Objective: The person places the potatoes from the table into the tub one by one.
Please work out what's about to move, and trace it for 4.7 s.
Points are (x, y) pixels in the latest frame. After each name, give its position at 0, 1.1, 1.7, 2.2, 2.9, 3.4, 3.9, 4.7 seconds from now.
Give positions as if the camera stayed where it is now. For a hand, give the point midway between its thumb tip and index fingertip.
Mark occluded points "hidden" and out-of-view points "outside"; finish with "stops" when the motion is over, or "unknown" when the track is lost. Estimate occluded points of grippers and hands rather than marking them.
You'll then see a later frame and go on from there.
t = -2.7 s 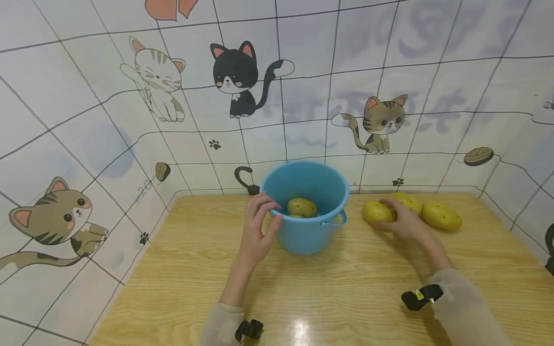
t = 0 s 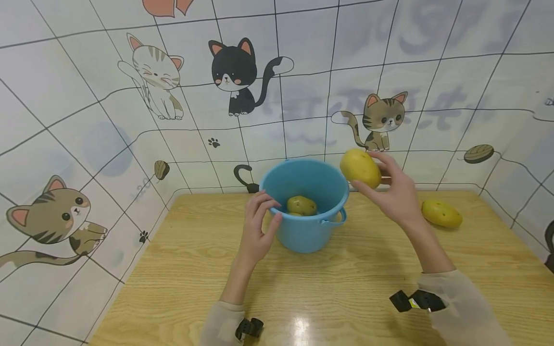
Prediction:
yellow potato: (360, 169) (326, 175) (309, 197) (317, 212) stops
right hand: (365, 168) (329, 175) (320, 181) (325, 182) (352, 177) (369, 176) (389, 173) (416, 182)

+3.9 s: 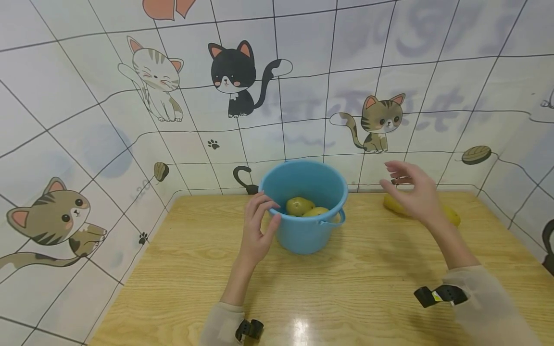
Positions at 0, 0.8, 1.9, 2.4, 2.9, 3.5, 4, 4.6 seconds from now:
yellow potato: (448, 215) (448, 215) (436, 213) (438, 212) (441, 206) (436, 197) (425, 183) (406, 173)
right hand: (387, 174) (415, 183) (437, 206) (440, 208) (444, 202) (436, 193) (424, 180) (406, 172)

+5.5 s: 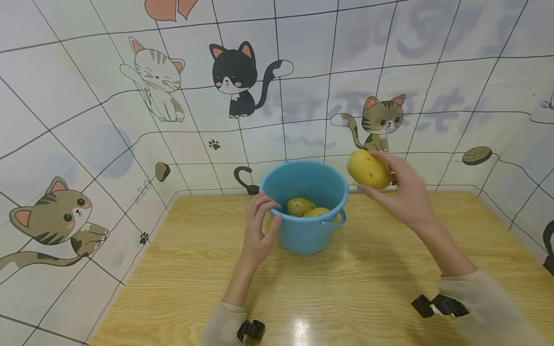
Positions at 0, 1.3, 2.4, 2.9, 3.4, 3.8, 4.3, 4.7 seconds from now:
yellow potato: (370, 170) (320, 189) (285, 212) stops
right hand: (370, 172) (324, 187) (356, 177) (376, 171) (391, 173) (401, 176) (406, 184) (407, 193)

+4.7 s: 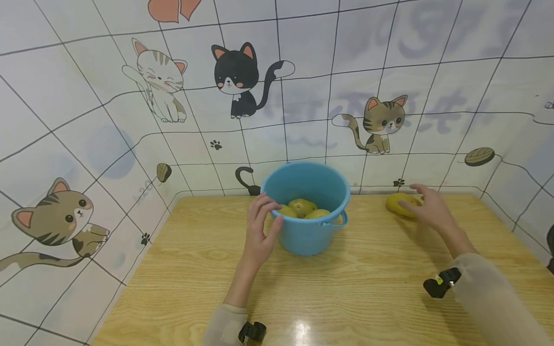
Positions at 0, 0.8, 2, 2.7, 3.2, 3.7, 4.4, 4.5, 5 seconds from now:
yellow potato: (403, 205) (403, 204) (406, 204) (408, 189) (402, 175) (387, 167) (360, 168) (356, 169) (340, 176)
right hand: (409, 193) (409, 203) (412, 202) (414, 187) (409, 174) (394, 166) (367, 168) (364, 169) (347, 176)

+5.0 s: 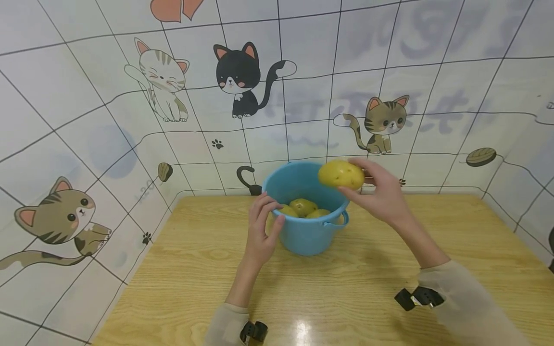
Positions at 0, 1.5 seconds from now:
yellow potato: (341, 176) (314, 201)

